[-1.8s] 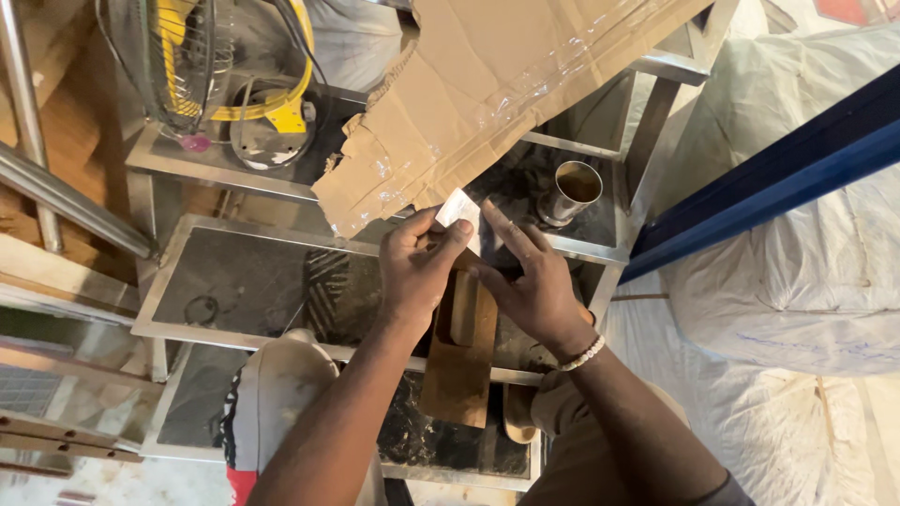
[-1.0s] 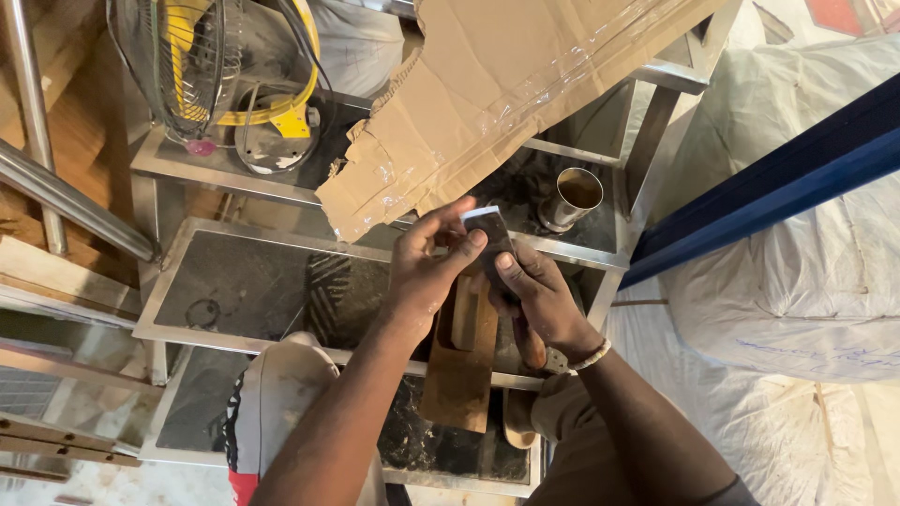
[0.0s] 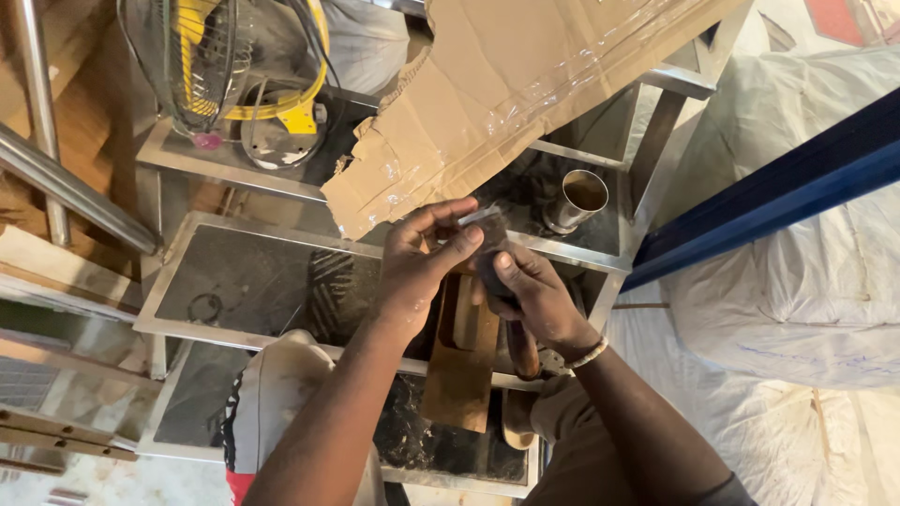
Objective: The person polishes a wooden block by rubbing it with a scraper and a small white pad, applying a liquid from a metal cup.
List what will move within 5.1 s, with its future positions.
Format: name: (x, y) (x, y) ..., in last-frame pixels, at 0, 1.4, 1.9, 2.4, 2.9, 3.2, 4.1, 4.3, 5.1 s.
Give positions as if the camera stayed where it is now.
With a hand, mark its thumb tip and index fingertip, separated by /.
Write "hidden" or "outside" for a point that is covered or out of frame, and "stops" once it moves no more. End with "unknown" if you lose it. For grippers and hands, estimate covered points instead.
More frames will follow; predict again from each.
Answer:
wide steel chisel with brown wooden handle: (506, 290) (635, 167) (703, 193) (579, 299) (539, 320) (541, 311) (545, 310) (549, 328) (546, 339)
left hand: (475, 237)/(472, 209) (561, 238)/(557, 199) (549, 244)/(548, 208) (447, 258)/(455, 238) (471, 361)/(466, 311) (479, 355)/(464, 323) (494, 349)/(470, 314) (489, 358)/(476, 308) (466, 380)/(466, 331)
right hand: (507, 253)/(479, 267) (589, 177)/(592, 179) (649, 187)/(645, 188) (532, 289)/(526, 285) (505, 325)/(487, 314) (512, 310)/(492, 293) (508, 308)/(492, 292) (509, 329)/(494, 309) (507, 344)/(490, 325)

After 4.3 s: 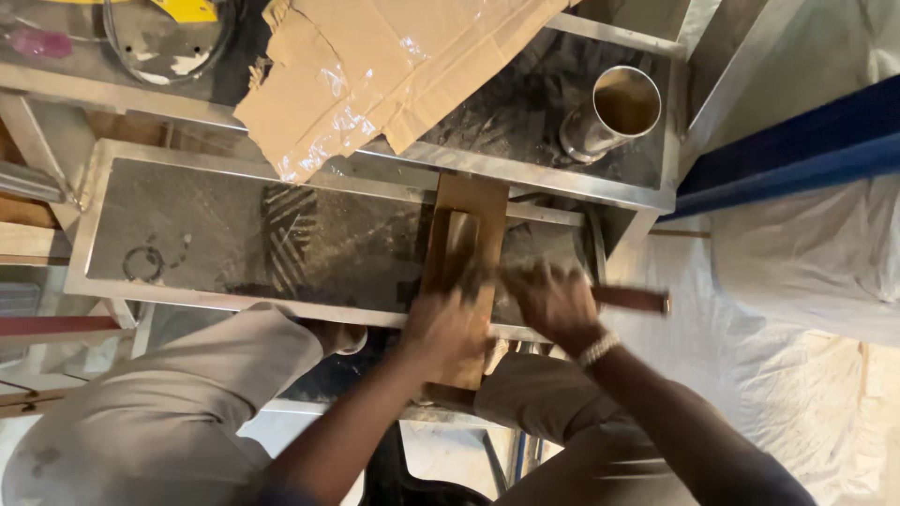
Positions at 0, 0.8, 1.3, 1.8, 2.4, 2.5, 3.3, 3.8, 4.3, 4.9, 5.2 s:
wide steel chisel with brown wooden handle: (570, 290) (564, 300) (563, 275) (566, 237) (564, 297) (565, 283) (567, 283) (571, 225) (568, 238) (568, 289) (568, 283)
left hand: (491, 326)/(475, 264) (464, 354)/(463, 290) (482, 328)/(461, 266) (483, 285)/(454, 255) (478, 350)/(449, 311) (473, 341)/(454, 296) (477, 351)/(447, 308) (469, 309)/(447, 264) (472, 297)/(447, 261) (463, 349)/(448, 291) (461, 320)/(456, 274)
right hand: (517, 291)/(497, 266) (514, 306)/(492, 284) (513, 272)/(491, 252) (515, 242)/(498, 219) (515, 292)/(490, 278) (518, 282)/(493, 267) (522, 286)/(492, 270) (520, 244)/(498, 224) (523, 243)/(494, 218) (517, 278)/(491, 266) (514, 265)/(497, 257)

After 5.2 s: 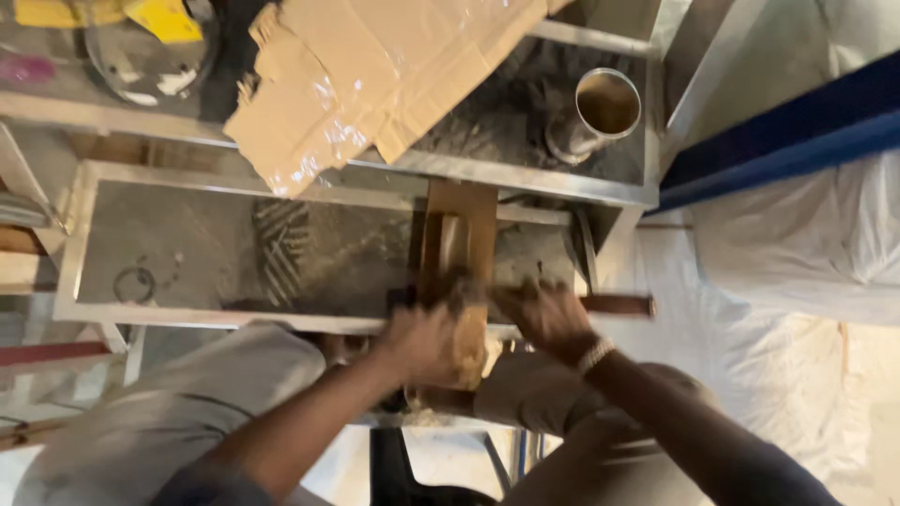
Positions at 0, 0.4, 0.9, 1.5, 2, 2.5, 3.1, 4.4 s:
wide steel chisel with brown wooden handle: (558, 299) (559, 282) (561, 301) (561, 248) (563, 298) (560, 286) (557, 395) outside
left hand: (456, 340)/(450, 295) (465, 351)/(445, 302) (464, 368)/(451, 304) (464, 310)/(445, 276) (463, 367)/(449, 315) (467, 357)/(457, 296) (457, 358)/(452, 298) (602, 421)/(584, 385)
right hand: (506, 285)/(489, 277) (513, 285)/(490, 272) (510, 304)/(492, 289) (504, 254)/(491, 235) (512, 302)/(499, 287) (515, 302)/(497, 287) (535, 395)/(516, 367) (592, 444)/(553, 456)

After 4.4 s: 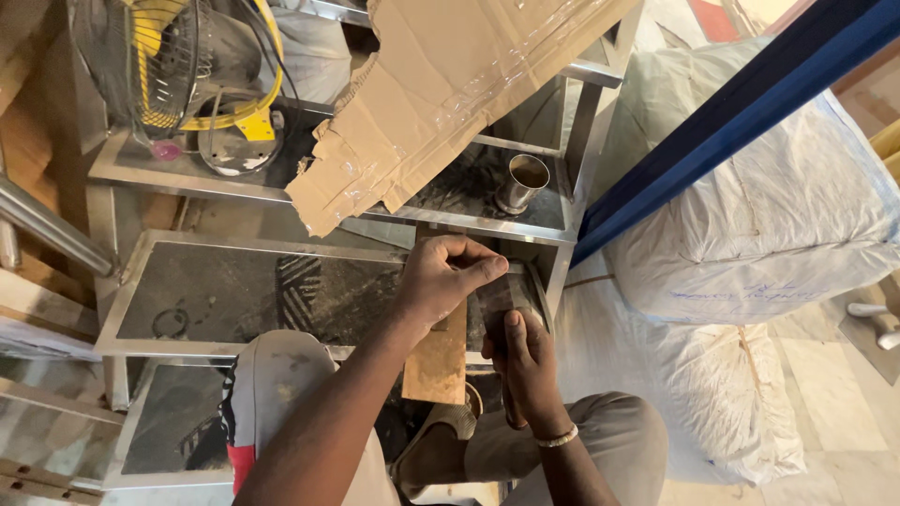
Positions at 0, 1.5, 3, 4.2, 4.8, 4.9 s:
wide steel chisel with brown wooden handle: (508, 344) (475, 327) (467, 321) (452, 253) (454, 231) (454, 234)
left hand: (504, 264)/(498, 261) (527, 298)/(533, 316) (522, 294)/(525, 312) (460, 169)/(456, 140) (454, 151)/(454, 137) (453, 152)/(456, 142)
right hand: (512, 311)/(494, 335) (523, 270)/(516, 255) (522, 292)/(523, 253) (450, 215)/(438, 218) (454, 197)/(441, 204) (455, 198)/(443, 202)

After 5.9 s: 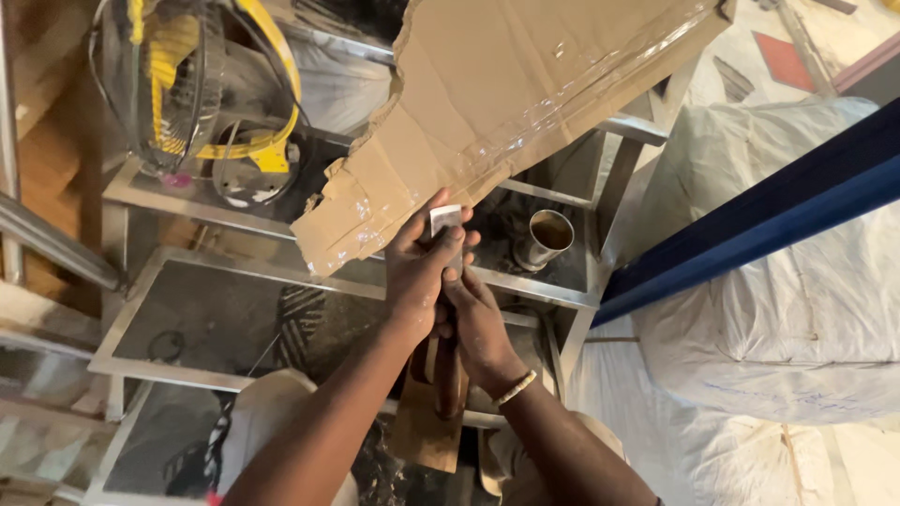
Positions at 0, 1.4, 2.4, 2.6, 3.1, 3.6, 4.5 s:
wide steel chisel with brown wooden handle: (449, 309) (447, 297) (439, 296) (443, 294) (445, 295) (458, 289) (445, 294)
left hand: (457, 230)/(446, 196) (459, 228)/(446, 191) (454, 228)/(451, 206) (453, 227)/(448, 196) (441, 209)/(439, 215) (425, 202)/(428, 206) (449, 205)/(446, 212)

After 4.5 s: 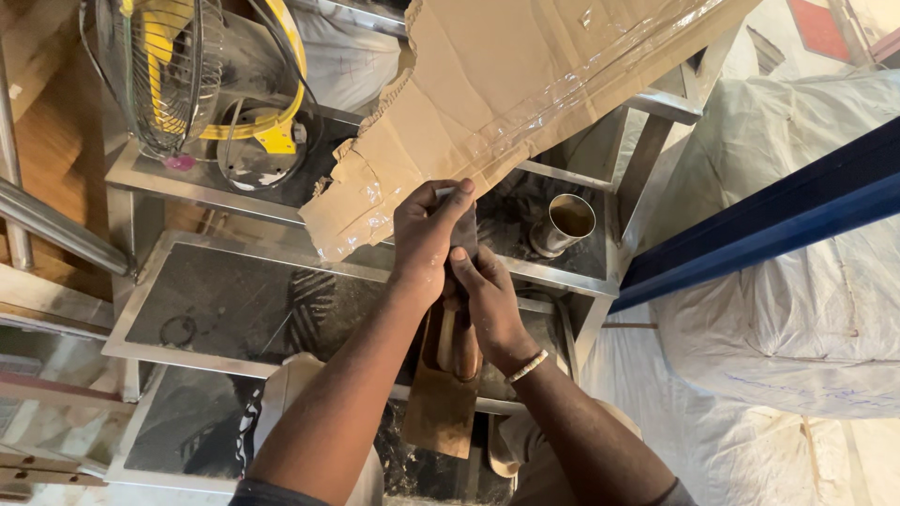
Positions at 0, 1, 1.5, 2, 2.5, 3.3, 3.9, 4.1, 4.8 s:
wide steel chisel with brown wooden handle: (463, 281) (464, 287) (472, 280) (469, 284) (469, 285) (462, 286) (462, 287) (465, 291) (469, 309)
left hand: (468, 186)/(464, 193) (490, 205)/(473, 202) (458, 192)/(492, 201) (497, 216)/(499, 235) (511, 239)/(512, 240) (509, 246)/(504, 245) (511, 245)/(505, 243) (512, 247)/(503, 249) (503, 233)/(519, 244)
right hand: (458, 251)/(449, 265) (461, 259)/(452, 261) (475, 249)/(462, 254) (528, 227)/(521, 218) (525, 230)/(527, 228) (528, 232)/(530, 240) (528, 236)/(525, 237) (528, 239)/(531, 240) (583, 218)/(552, 236)

